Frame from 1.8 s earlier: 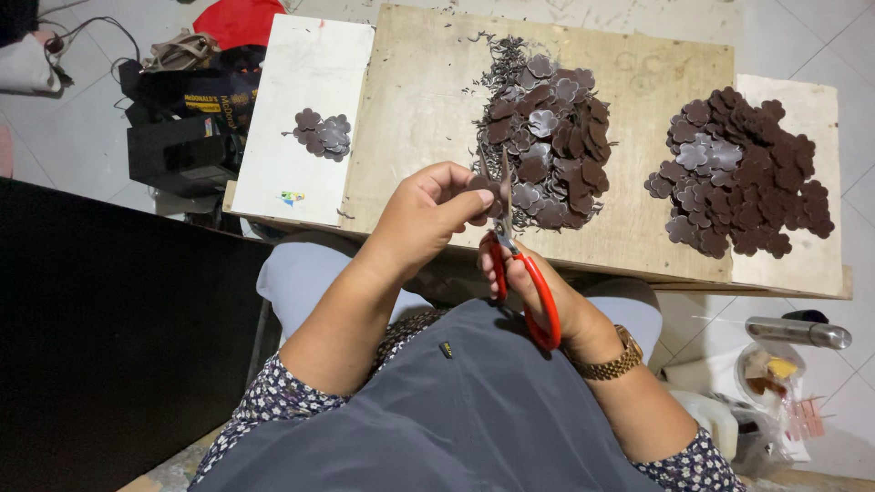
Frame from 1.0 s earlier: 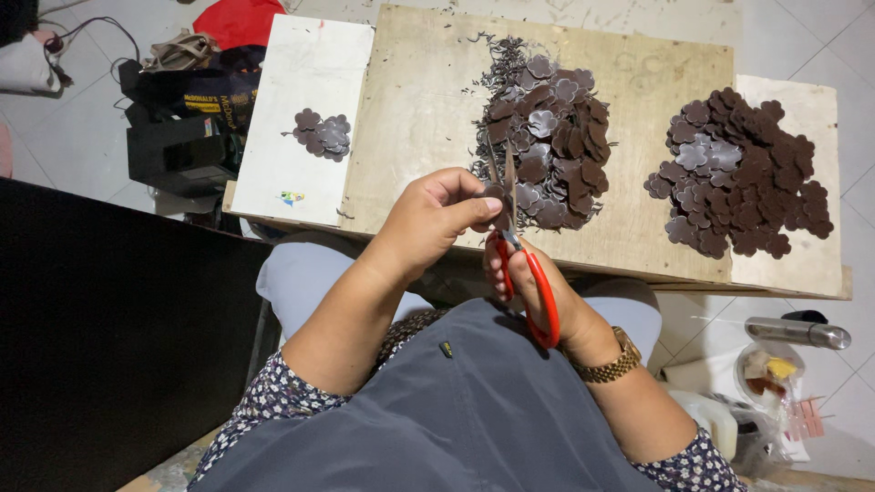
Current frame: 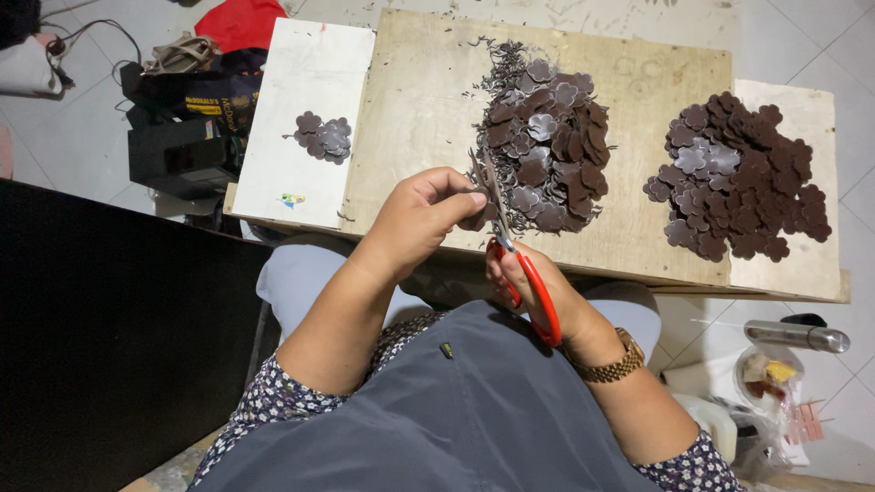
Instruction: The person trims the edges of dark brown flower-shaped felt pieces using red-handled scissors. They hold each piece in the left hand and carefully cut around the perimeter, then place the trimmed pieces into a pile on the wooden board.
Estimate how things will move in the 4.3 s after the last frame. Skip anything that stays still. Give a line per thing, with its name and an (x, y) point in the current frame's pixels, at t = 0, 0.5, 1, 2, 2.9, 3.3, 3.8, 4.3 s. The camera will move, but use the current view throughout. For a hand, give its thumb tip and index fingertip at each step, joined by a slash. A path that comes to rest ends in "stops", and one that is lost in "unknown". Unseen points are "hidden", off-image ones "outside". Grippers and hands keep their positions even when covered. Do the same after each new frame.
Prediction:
red-handled scissors: (507, 245) (499, 261) (497, 259) (495, 259) (486, 263) (490, 286) (450, 255) (418, 225)
dark brown felt flower: (479, 209) (466, 218) (461, 211) (462, 209) (445, 204) (453, 226) (410, 190) (374, 147)
left hand: (479, 196)/(478, 203) (466, 207)/(466, 214) (463, 206)/(464, 210) (467, 207)/(466, 213) (454, 208)/(453, 208) (459, 229)/(458, 232) (414, 191)/(415, 193) (386, 155)/(387, 156)
right hand: (507, 253)/(498, 276) (498, 269)/(492, 295) (495, 267)/(489, 295) (498, 266)/(488, 297) (488, 270)/(482, 300) (490, 292)/(478, 316) (443, 259)/(438, 293) (417, 237)/(403, 263)

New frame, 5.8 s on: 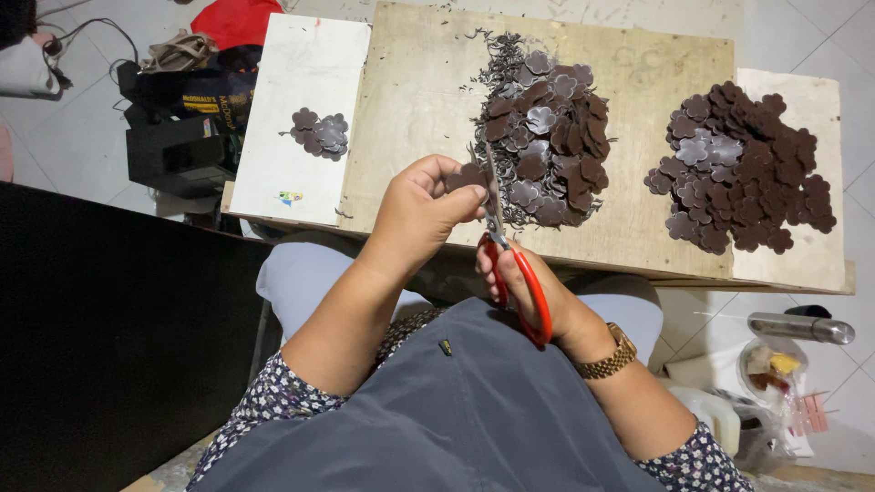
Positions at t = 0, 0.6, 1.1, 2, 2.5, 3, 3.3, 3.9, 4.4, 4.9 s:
red-handled scissors: (502, 243) (497, 251) (485, 248) (466, 247) (456, 243) (442, 242) (436, 239) (423, 237) (448, 197) (455, 195)
dark brown felt flower: (468, 182) (464, 187) (451, 186) (436, 182) (425, 176) (414, 173) (406, 169) (388, 164) (410, 117) (421, 119)
left hand: (478, 189)/(473, 183) (470, 197)/(457, 173) (457, 196)/(435, 174) (441, 194)/(419, 171) (432, 187)/(408, 166) (417, 181)/(401, 163) (411, 180)/(390, 159) (393, 176)/(372, 152) (409, 125)/(398, 119) (418, 125)/(415, 121)
right hand: (505, 253)/(485, 273) (497, 267)/(480, 277) (487, 269)/(475, 280) (466, 269)/(448, 276) (455, 259)/(445, 273) (444, 262)/(420, 277) (437, 264)/(421, 269) (422, 260)/(417, 276) (441, 224)/(421, 229) (458, 216)/(426, 234)

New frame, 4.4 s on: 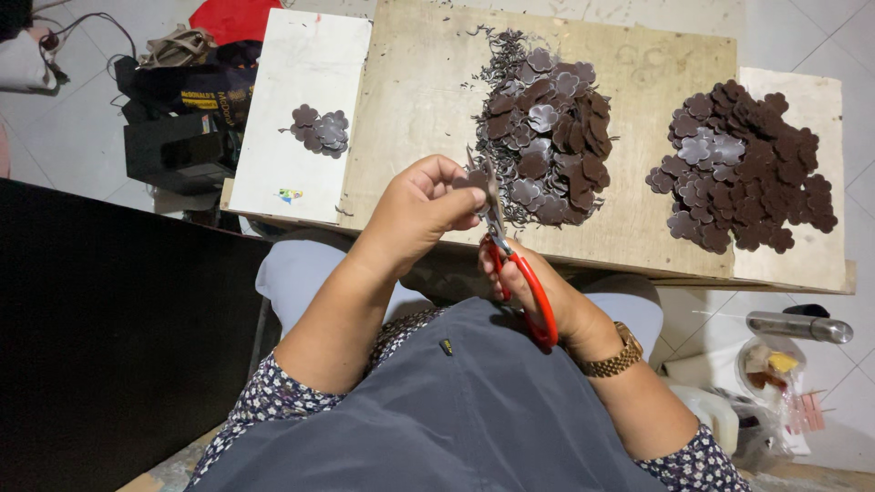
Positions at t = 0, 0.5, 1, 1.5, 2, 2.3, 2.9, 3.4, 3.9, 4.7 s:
red-handled scissors: (502, 245) (506, 243) (498, 239) (525, 248) (488, 227) (484, 231) (480, 254) (494, 246) (509, 245) (506, 244)
dark brown felt flower: (473, 187) (483, 191) (476, 197) (495, 185) (470, 190) (463, 197) (458, 209) (468, 204) (488, 199) (479, 196)
left hand: (472, 193)/(464, 188) (481, 196)/(478, 191) (472, 198)/(471, 197) (493, 179)/(488, 187) (466, 189)/(462, 194) (463, 192)/(462, 188) (456, 204)/(457, 209) (467, 196)/(469, 201) (486, 191)/(488, 199) (478, 186)/(477, 193)
right hand: (503, 267)/(478, 263) (513, 262)/(482, 267) (503, 253)/(474, 258) (535, 262)/(488, 282) (490, 235)/(469, 254) (479, 238)/(466, 256) (479, 270)/(459, 274) (497, 255)/(471, 273) (515, 258)/(490, 277) (508, 257)/(485, 271)

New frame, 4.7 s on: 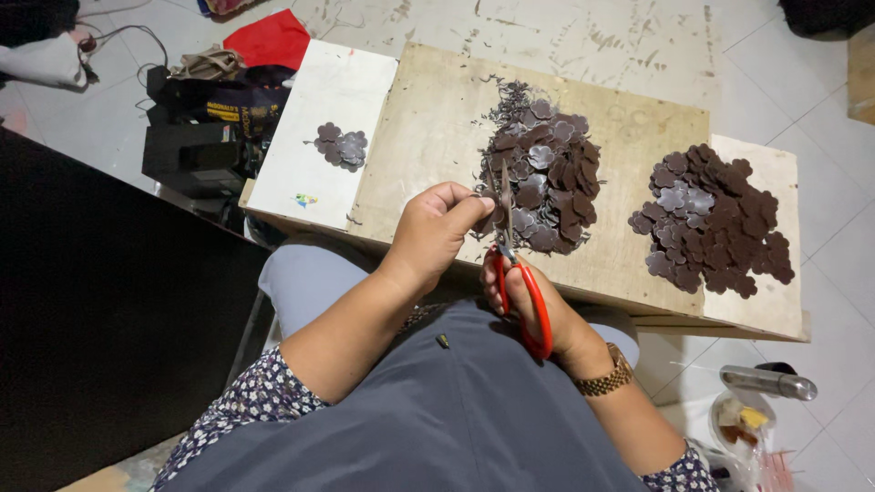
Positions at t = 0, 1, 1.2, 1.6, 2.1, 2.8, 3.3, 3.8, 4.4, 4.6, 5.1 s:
red-handled scissors: (510, 258) (505, 271) (505, 272) (506, 271) (508, 271) (505, 270) (507, 269) (539, 251) (555, 250) (568, 256) (587, 249)
dark brown felt flower: (487, 210) (478, 227) (479, 229) (485, 233) (489, 232) (475, 230) (472, 226) (475, 228) (353, 149) stops
left hand: (487, 201)/(485, 208) (477, 219)/(477, 219) (477, 221)/(476, 222) (484, 223)/(482, 229) (488, 221)/(486, 228) (480, 218)/(480, 223) (477, 219)/(477, 221) (462, 221)/(484, 223) (381, 136)/(350, 126) (415, 179)/(387, 157) (530, 245)/(529, 204)
right hand: (513, 268)/(486, 285) (512, 291)/(475, 294) (507, 294)/(476, 290) (509, 290)/(475, 276) (512, 282)/(491, 300) (505, 279)/(495, 304) (505, 278)/(500, 305) (539, 250)/(519, 277) (527, 263)/(531, 284) (537, 255)/(543, 275) (553, 252)/(567, 260)

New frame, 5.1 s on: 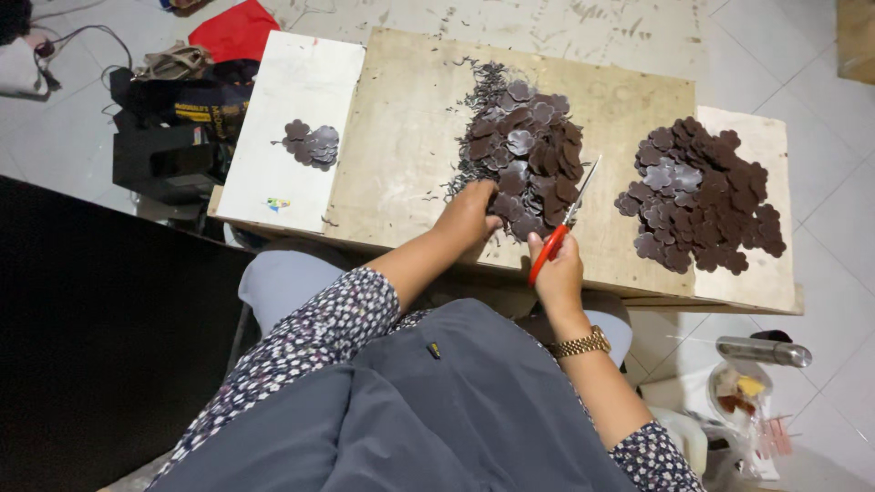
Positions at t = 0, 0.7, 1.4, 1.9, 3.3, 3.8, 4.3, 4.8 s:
red-handled scissors: (563, 224) (563, 223) (607, 161) (597, 173) (579, 178) (555, 202) (578, 194) (556, 188)
dark brown felt flower: hidden (502, 192) (523, 172) (535, 162) (502, 170) (513, 179) (476, 182) (478, 186)
left hand: (508, 223)/(503, 183) (508, 195)/(496, 191) (508, 175)/(512, 150) (519, 171)/(528, 141) (470, 155)/(510, 148) (487, 169)/(506, 150) (446, 135)/(517, 145) (441, 140)/(518, 154)
right hand: (530, 229)/(544, 236) (530, 228)/(544, 238) (539, 169)/(558, 173) (534, 181)/(560, 181) (523, 189)/(539, 204) (512, 196)/(533, 196) (529, 195)/(542, 209) (510, 198)/(524, 214)

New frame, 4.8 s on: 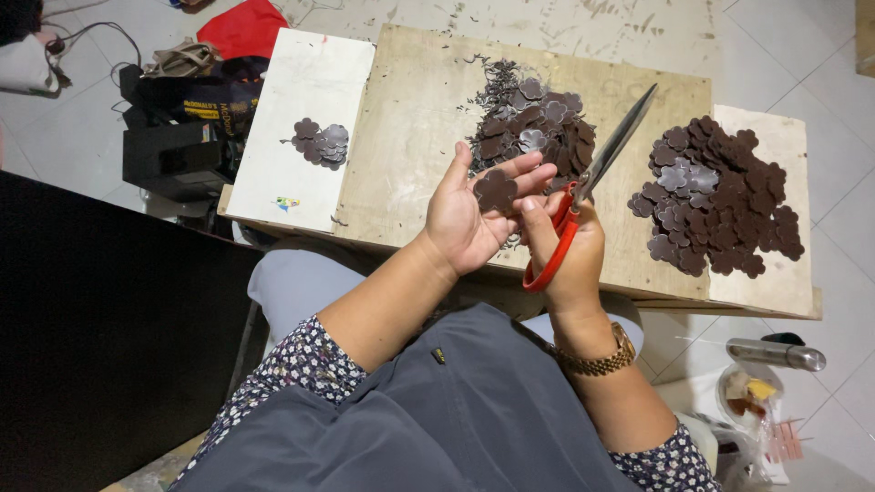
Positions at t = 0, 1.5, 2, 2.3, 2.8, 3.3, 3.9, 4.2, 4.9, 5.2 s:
red-handled scissors: (577, 195) (566, 212) (533, 223) (528, 228) (530, 226) (530, 222) (529, 226) (528, 228) (525, 230) (520, 230)
dark brown felt flower: (495, 191) (515, 155) (506, 151) (512, 153) (518, 157) (520, 158) (514, 158) (510, 156) (504, 156) (499, 159)
left hand: (457, 143)/(537, 159) (500, 160)/(504, 158) (502, 162)/(493, 159) (508, 165)/(497, 168) (517, 168)/(508, 172) (519, 170)/(507, 179) (511, 170)/(502, 173) (506, 167)/(497, 170) (500, 164)/(488, 168) (500, 166)/(485, 164)
right hand: (528, 204)/(543, 222) (519, 222)/(534, 216) (499, 244)/(500, 233) (513, 235)/(497, 243) (516, 228)/(500, 239) (527, 221)/(503, 246) (527, 224)/(507, 253) (524, 226)/(508, 256) (520, 230)/(510, 262) (518, 233)/(506, 264)

